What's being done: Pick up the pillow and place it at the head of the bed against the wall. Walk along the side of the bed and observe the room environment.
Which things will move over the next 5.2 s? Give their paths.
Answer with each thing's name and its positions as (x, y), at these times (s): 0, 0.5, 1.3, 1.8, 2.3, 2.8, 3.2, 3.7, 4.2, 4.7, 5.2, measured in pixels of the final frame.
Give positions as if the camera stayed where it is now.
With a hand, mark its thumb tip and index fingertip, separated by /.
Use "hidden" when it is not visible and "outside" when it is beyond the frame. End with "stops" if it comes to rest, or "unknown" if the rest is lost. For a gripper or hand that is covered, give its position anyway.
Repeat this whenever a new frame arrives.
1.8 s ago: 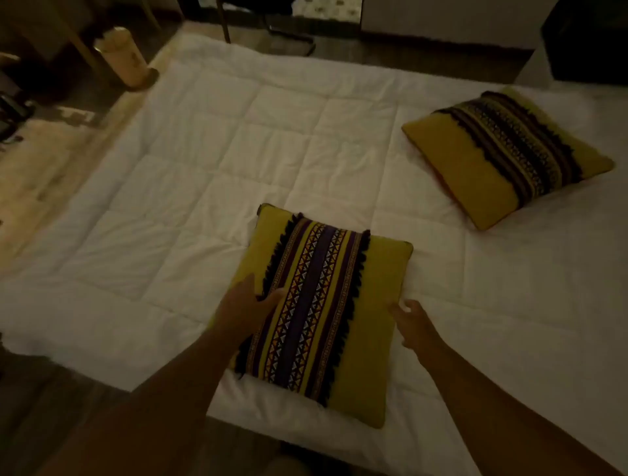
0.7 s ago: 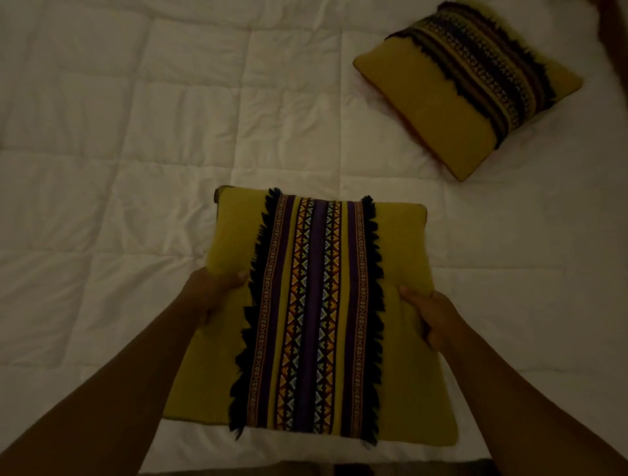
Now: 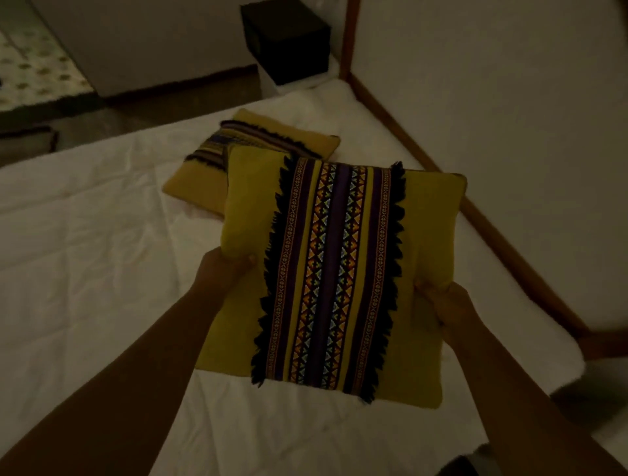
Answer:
olive-yellow striped pillow: (330, 274) (444, 227) (486, 224) (482, 230) stops
left hand: (257, 256)/(247, 253) (381, 196)/(372, 188) (442, 185)/(434, 178) (440, 189)/(431, 185) (446, 208)/(437, 201) (333, 295)/(325, 268) outside outside outside unknown
right hand: (413, 279)/(415, 279) (507, 275)/(515, 262) (515, 274)/(530, 269) (507, 276)/(522, 276) (517, 279)/(520, 287) (428, 295)/(436, 281) (126, 470)/(156, 405) outside outside outside outside

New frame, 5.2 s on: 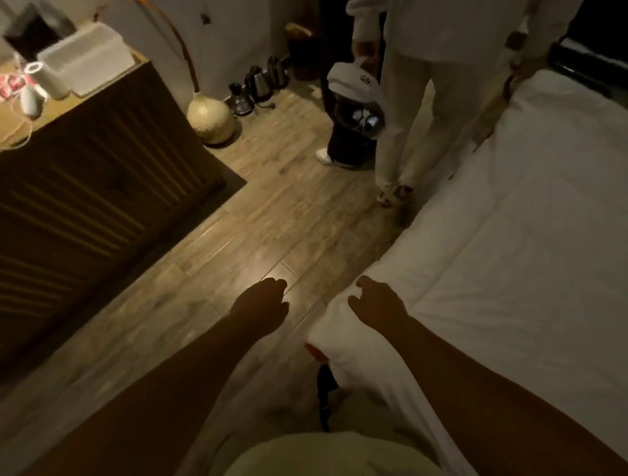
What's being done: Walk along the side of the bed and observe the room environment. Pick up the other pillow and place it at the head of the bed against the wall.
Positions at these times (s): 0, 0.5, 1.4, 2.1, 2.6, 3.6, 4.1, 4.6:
left hand: (287, 300)/(282, 285) (340, 170)/(348, 159) (452, 56)/(456, 60) outside outside outside outside outside
right hand: (348, 295)/(358, 283) (383, 186)/(390, 193) (490, 85)/(488, 97) outside outside outside outside outside

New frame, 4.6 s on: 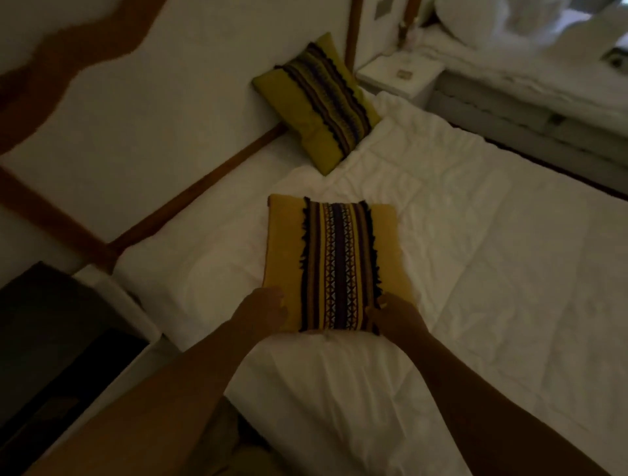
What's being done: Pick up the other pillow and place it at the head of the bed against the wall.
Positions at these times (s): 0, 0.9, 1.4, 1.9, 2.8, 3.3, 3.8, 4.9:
mustard-orange striped pillow: (338, 265) (336, 262) (337, 266) (316, 264) (193, 164) (203, 184) (207, 188) (205, 182)
left hand: (285, 307)/(279, 289) (296, 256)/(276, 242) (298, 252)/(277, 250) (269, 247)/(260, 244) (158, 200)/(149, 194) (169, 204)/(159, 214) (173, 210)/(164, 216) (175, 201)/(159, 204)
right hand: (369, 308)/(376, 308) (380, 261)/(397, 260) (379, 268)/(387, 269) (361, 248)/(381, 250) (245, 160)/(254, 147) (241, 172)/(254, 165) (241, 175)/(256, 169) (241, 169)/(250, 163)

